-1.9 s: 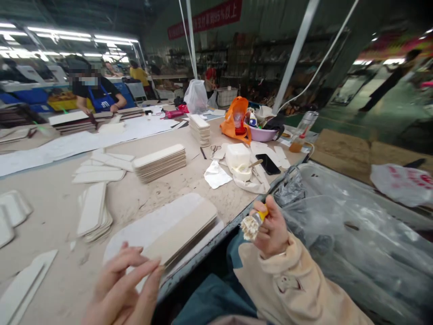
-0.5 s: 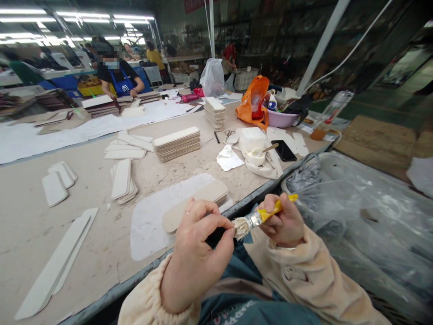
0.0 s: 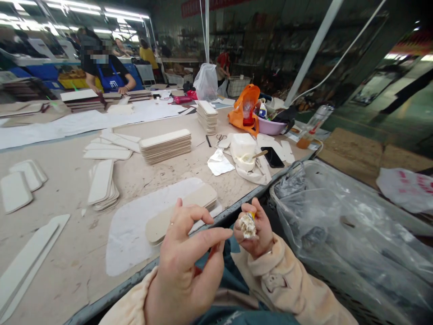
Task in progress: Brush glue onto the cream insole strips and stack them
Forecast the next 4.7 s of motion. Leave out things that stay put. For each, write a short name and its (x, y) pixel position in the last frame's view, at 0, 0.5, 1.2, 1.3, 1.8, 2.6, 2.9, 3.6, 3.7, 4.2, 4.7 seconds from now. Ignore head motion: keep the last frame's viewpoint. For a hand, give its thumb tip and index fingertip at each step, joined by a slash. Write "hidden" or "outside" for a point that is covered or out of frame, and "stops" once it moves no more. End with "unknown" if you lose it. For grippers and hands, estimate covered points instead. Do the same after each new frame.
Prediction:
yellow-handled glue brush: (250, 222) (251, 221) (244, 219) (244, 220) (262, 213) (260, 222) (259, 223) (253, 217) (255, 218) (267, 203) (265, 199)
left hand: (212, 242)/(231, 235) (223, 246)/(245, 238) (228, 235)/(237, 237) (228, 234)/(237, 237) (200, 221)/(209, 221) (249, 219)/(260, 218) (250, 221)/(261, 220) (240, 214)/(245, 220) (231, 205)/(236, 210) (216, 158)/(214, 162) (219, 165)/(216, 162)
right hand: (252, 199)/(254, 214) (251, 200)/(251, 213) (248, 200)/(246, 215) (248, 200)/(246, 215) (261, 197)/(265, 209) (263, 199)/(263, 214) (262, 199)/(261, 215) (260, 198)/(259, 213) (262, 197)/(263, 210) (275, 193)/(274, 200) (274, 193)/(272, 197)

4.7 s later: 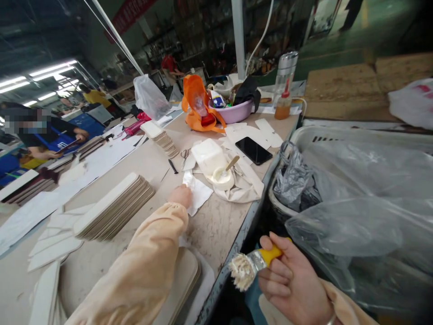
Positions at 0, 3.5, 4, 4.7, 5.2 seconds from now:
yellow-handled glue brush: (264, 258) hidden (227, 214) outside outside
left hand: (194, 195)/(191, 190) outside outside outside outside

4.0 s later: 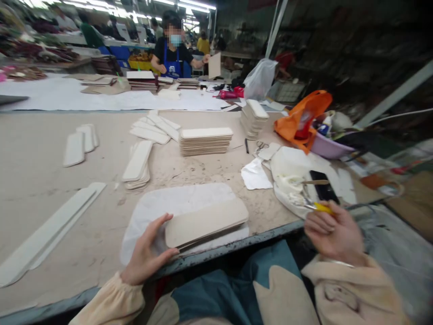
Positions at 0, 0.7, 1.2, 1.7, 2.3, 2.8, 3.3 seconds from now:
yellow-handled glue brush: (321, 208) (216, 224) (195, 221) (218, 214) (262, 204) (207, 224) (213, 226)
right hand: (327, 201)/(330, 210) (219, 215)/(214, 221) (193, 213)/(191, 221) (216, 206)/(215, 213) (259, 197)/(257, 203) (209, 216)/(206, 222) (209, 219)/(211, 228)

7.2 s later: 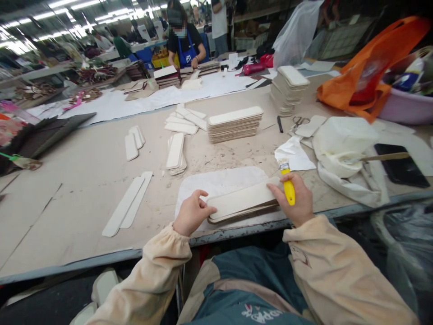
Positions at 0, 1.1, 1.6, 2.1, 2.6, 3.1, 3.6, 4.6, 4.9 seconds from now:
yellow-handled glue brush: (288, 182) (251, 199) (280, 191) (290, 187) (297, 183) (314, 150) (291, 169) (314, 168) (318, 167)
cream insole strip: (242, 200) (238, 202) (236, 201) (240, 200) (241, 199) (248, 179) (242, 195) (251, 193) (253, 191)
beige rounded backing board: (244, 204) (244, 204) (244, 204) (244, 204) (243, 201) (251, 180) (244, 196) (254, 196) (255, 194)
left hand: (215, 208)/(208, 197) (215, 207)/(211, 200) (215, 207)/(210, 200) (214, 207)/(211, 200) (215, 208)/(213, 200) (223, 195)/(225, 185) (224, 197)/(224, 195) (219, 199)/(231, 200) (227, 205)/(230, 203)
right hand: (270, 185)/(281, 182) (244, 210)/(245, 205) (265, 199)/(271, 192) (277, 191)/(283, 188) (277, 186)/(289, 183) (286, 156)/(303, 152) (276, 174)/(285, 169) (292, 166)/(308, 164) (296, 167)/(312, 164)

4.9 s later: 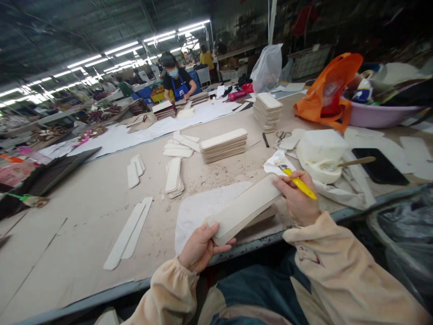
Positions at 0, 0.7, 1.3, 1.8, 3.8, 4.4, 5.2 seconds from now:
yellow-handled glue brush: (295, 180) (291, 181) (290, 179) (289, 180) (277, 139) (286, 192) (250, 220)
cream insole strip: (244, 208) (238, 211) (241, 208) (242, 208) (220, 139) stops
beige rounded backing board: (245, 210) (238, 213) (242, 210) (243, 210) (220, 141) stops
beige rounded backing board: (247, 220) (247, 220) (247, 220) (247, 220) (247, 220) (233, 216) (229, 221)
left hand: (221, 224)/(225, 221) (222, 227)/(220, 216) (219, 225)/(222, 218) (218, 224)/(221, 219) (196, 184)/(194, 175) (212, 243)/(208, 217) (214, 245)/(200, 213)
right hand: (276, 181)/(291, 177) (274, 181)/(285, 178) (273, 181)/(285, 178) (274, 179)/(283, 179) (268, 135)/(270, 136) (273, 190)/(276, 187) (246, 216)/(243, 217)

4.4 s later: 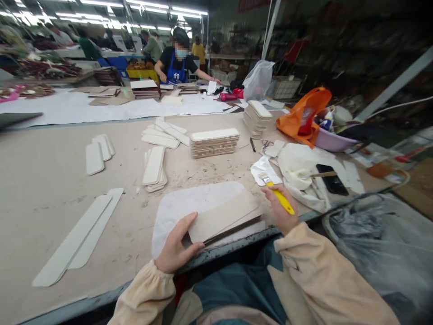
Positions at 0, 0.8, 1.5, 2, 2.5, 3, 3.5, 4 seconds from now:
yellow-handled glue brush: (277, 194) (248, 219) (233, 213) (270, 200) (219, 226) (248, 218) (276, 209) (258, 220)
left hand: (201, 243)/(198, 215) (201, 245)/(189, 210) (201, 242)/(185, 207) (199, 240)/(187, 208) stops
right hand: (267, 191)/(268, 189) (245, 215)/(240, 216) (228, 208)/(227, 214) (265, 196)/(264, 202) (217, 220)/(217, 227) (243, 213)/(244, 220) (272, 204)/(270, 209) (254, 220)/(251, 219)

